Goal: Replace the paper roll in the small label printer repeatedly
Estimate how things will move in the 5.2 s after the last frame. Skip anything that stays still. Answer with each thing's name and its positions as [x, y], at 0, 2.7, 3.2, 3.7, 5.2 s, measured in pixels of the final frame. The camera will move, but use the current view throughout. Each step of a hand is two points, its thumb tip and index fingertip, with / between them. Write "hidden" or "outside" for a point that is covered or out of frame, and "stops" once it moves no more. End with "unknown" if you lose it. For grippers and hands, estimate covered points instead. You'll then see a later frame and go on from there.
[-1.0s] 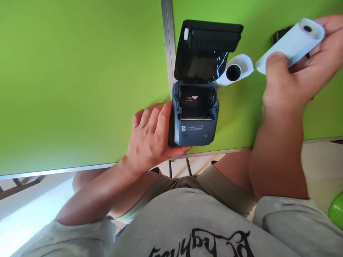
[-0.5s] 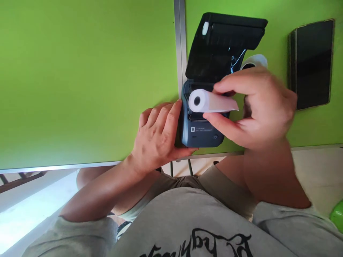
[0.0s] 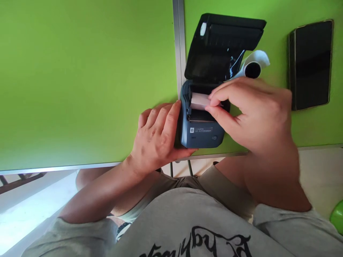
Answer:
white paper roll with narrow core: [203, 101] [206, 129] stops
left hand: [201, 149]/[181, 102] [194, 146]/[203, 114] [194, 145]/[200, 114] [197, 145]/[195, 114] [194, 142]/[197, 116]

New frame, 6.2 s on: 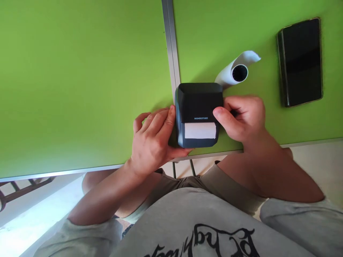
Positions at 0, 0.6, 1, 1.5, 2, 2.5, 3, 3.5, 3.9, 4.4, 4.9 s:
small dark label printer: [199, 115] [200, 115] [197, 108] [196, 111] [199, 109] stops
white paper roll with narrow core: [200, 130] [200, 130] [199, 110] [199, 109] [233, 89] [279, 62] [267, 63] [278, 56] stops
white paper roll with wide black core: [235, 73] [235, 73] [235, 73] [235, 73] [235, 73] [235, 73] [235, 73] [235, 74] [235, 82] [234, 82] [232, 85]
right hand: [206, 111]/[233, 123] [208, 116]/[233, 124] [205, 96]/[212, 98] [203, 104]/[197, 98] unknown

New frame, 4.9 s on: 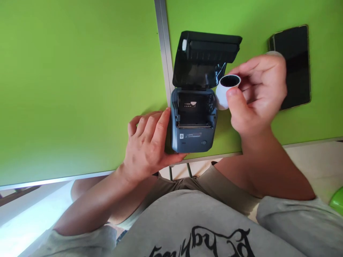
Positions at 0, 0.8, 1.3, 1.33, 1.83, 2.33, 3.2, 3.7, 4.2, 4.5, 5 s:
white paper roll with wide black core: [227, 90] [224, 102] [235, 90] [234, 90] [230, 92] [229, 85] [244, 87] [232, 91] [213, 103] [202, 110] [195, 110]
right hand: [227, 91]/[233, 74] [217, 118]/[215, 85] [222, 102]/[231, 87] [222, 101]/[230, 85] [212, 98]/[230, 88] [229, 96]/[241, 69] [247, 86]/[247, 61] [228, 96]/[225, 79] unknown

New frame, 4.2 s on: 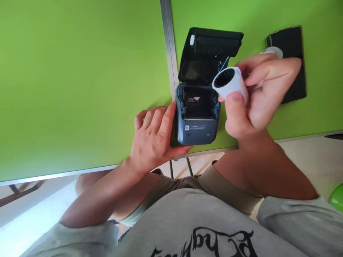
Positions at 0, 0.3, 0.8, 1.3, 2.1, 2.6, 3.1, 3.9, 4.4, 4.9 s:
white paper roll with wide black core: [216, 94] [206, 100] [199, 102] [196, 112] [204, 128] stops
left hand: [194, 145]/[175, 103] [194, 146]/[175, 104] [193, 145]/[176, 103] [191, 145]/[197, 120] [189, 145]/[197, 125] [190, 144]/[194, 116] [194, 146]/[179, 102] [194, 146]/[175, 104] stops

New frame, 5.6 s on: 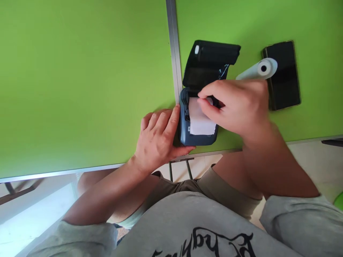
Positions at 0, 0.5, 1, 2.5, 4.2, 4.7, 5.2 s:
white paper roll with narrow core: [257, 71] [257, 71] [257, 71] [260, 69] [258, 71] [235, 83] [204, 100]
white paper roll with wide black core: [200, 111] [202, 110] [276, 77] [236, 78] stops
right hand: [202, 98]/[203, 101] [202, 111]/[194, 99] [290, 77]/[254, 64] [247, 83]/[260, 65] [241, 82]/[253, 52] unknown

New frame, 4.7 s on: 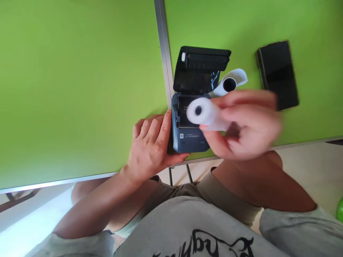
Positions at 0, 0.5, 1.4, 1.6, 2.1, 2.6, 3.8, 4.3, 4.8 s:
small dark label printer: [190, 119] [192, 119] [192, 116] [193, 116] [194, 121] [194, 122] [195, 121] [183, 117] [181, 113]
white paper roll with narrow core: [228, 89] [196, 108] [194, 119] [195, 119] [197, 135] [197, 135] [197, 133] [186, 139] [184, 140]
left hand: [190, 154]/[172, 110] [188, 153]/[172, 112] [188, 154]/[190, 129] [188, 154]/[191, 131] [186, 154]/[193, 130] [189, 153]/[191, 120] [190, 151]/[174, 109] [174, 118]/[175, 97] unknown

